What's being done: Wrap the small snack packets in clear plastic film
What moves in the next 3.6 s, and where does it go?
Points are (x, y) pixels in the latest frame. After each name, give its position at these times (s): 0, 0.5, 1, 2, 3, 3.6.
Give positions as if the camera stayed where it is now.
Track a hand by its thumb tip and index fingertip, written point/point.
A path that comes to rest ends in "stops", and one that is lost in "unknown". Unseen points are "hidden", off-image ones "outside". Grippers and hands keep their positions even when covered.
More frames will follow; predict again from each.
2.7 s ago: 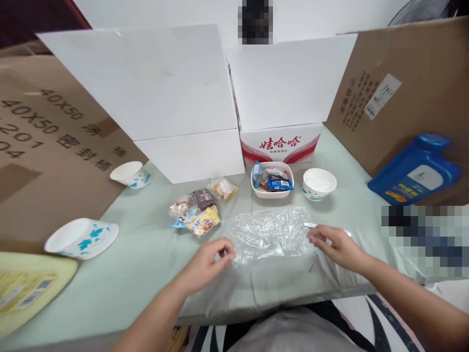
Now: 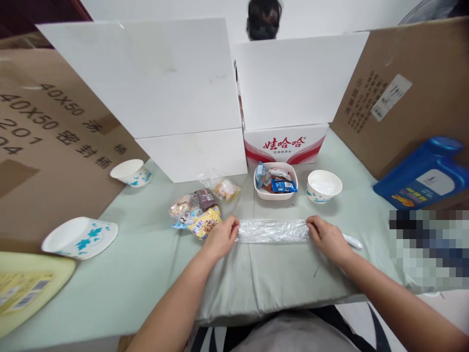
clear plastic film: (273, 231) (270, 230) (284, 251) (276, 240) (275, 235) (269, 225)
left hand: (235, 227)/(238, 227) (234, 219)/(235, 217) (266, 251)/(274, 240) (272, 271)/(282, 253) (264, 246)/(271, 239) (259, 242)/(271, 234)
right hand: (310, 225)/(306, 224) (303, 223)/(305, 227) (310, 267)/(301, 268) (275, 231)/(266, 225) (285, 253)/(278, 256) (271, 218)/(271, 218)

